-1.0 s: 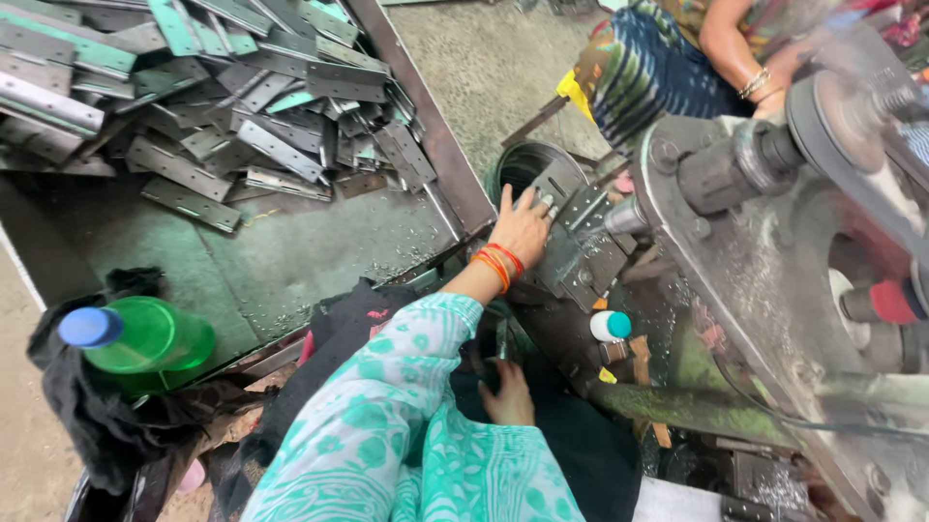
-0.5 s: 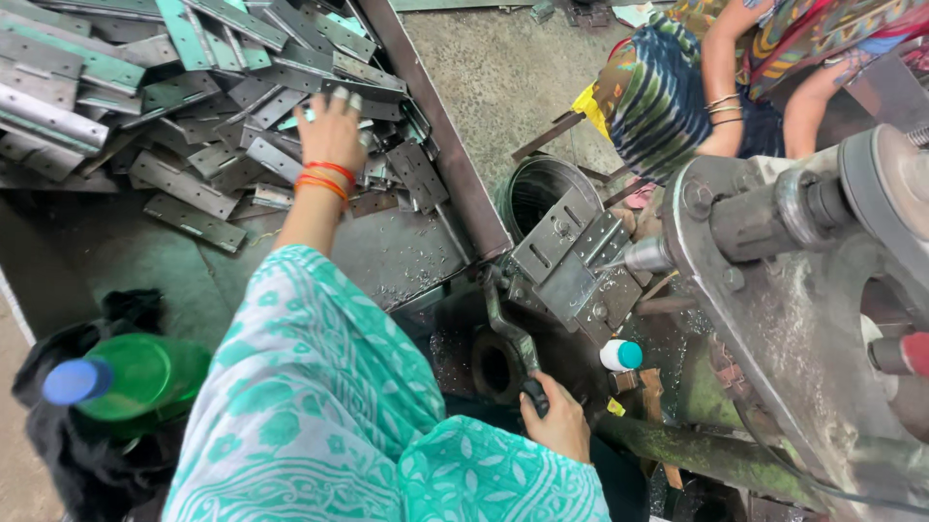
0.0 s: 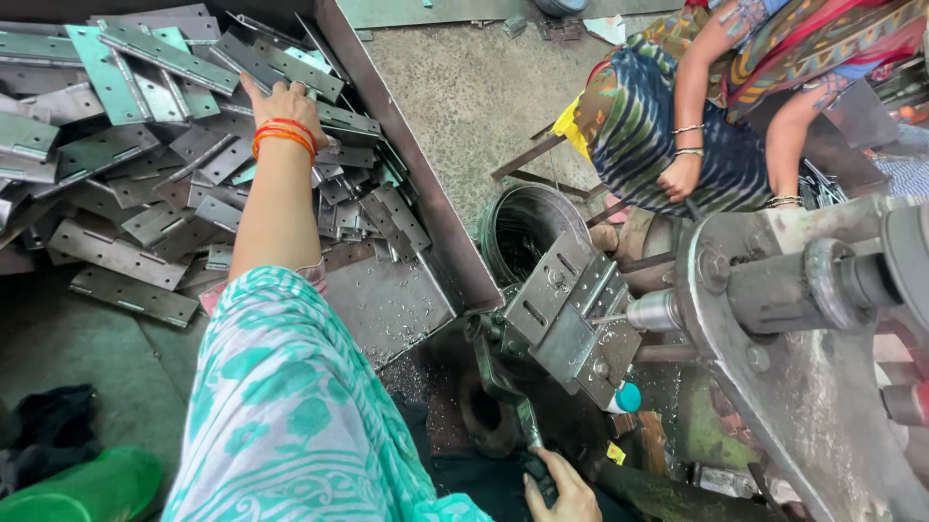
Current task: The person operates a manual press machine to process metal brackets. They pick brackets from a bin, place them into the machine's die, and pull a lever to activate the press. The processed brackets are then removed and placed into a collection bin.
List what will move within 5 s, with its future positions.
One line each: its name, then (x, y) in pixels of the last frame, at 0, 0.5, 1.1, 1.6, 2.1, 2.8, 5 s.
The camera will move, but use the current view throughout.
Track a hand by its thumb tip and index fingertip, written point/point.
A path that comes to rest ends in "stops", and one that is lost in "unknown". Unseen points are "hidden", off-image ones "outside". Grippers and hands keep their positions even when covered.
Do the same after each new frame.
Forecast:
metal lever with black knob: (515, 402) (514, 399) (524, 410) (520, 411) (516, 401) (522, 419) (546, 404)
steel hinge bracket: hidden hidden (353, 308) (361, 291) (358, 297) (581, 379) (632, 405)
left hand: (326, 142)/(303, 107) (337, 184)/(309, 153) (355, 324)/(342, 293) (365, 310)/(343, 260) (351, 314)/(350, 292) (529, 405)/(543, 390) unknown
right hand: (526, 479)/(536, 447) (525, 469)/(533, 439) (535, 484)/(543, 455) (530, 487)/(539, 457) (521, 478)/(530, 449) (514, 486)/(525, 452) outside

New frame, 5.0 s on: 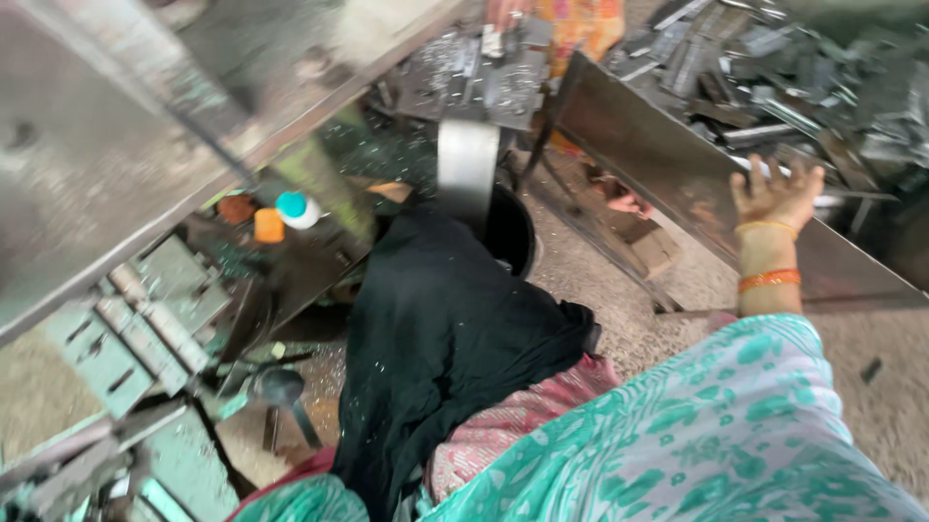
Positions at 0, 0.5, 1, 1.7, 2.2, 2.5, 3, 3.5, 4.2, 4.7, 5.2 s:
long hooked metal rod: hidden hidden hidden hidden (635, 115) (610, 122) (499, 163) outside outside outside outside
right hand: (828, 159)/(801, 144) (568, 180)/(592, 153) (454, 235)/(466, 209) (580, 254)/(587, 231) (617, 165)/(619, 156) (597, 137)/(596, 134) (493, 236)/(472, 233) outside outside outside (143, 496)/(85, 495)

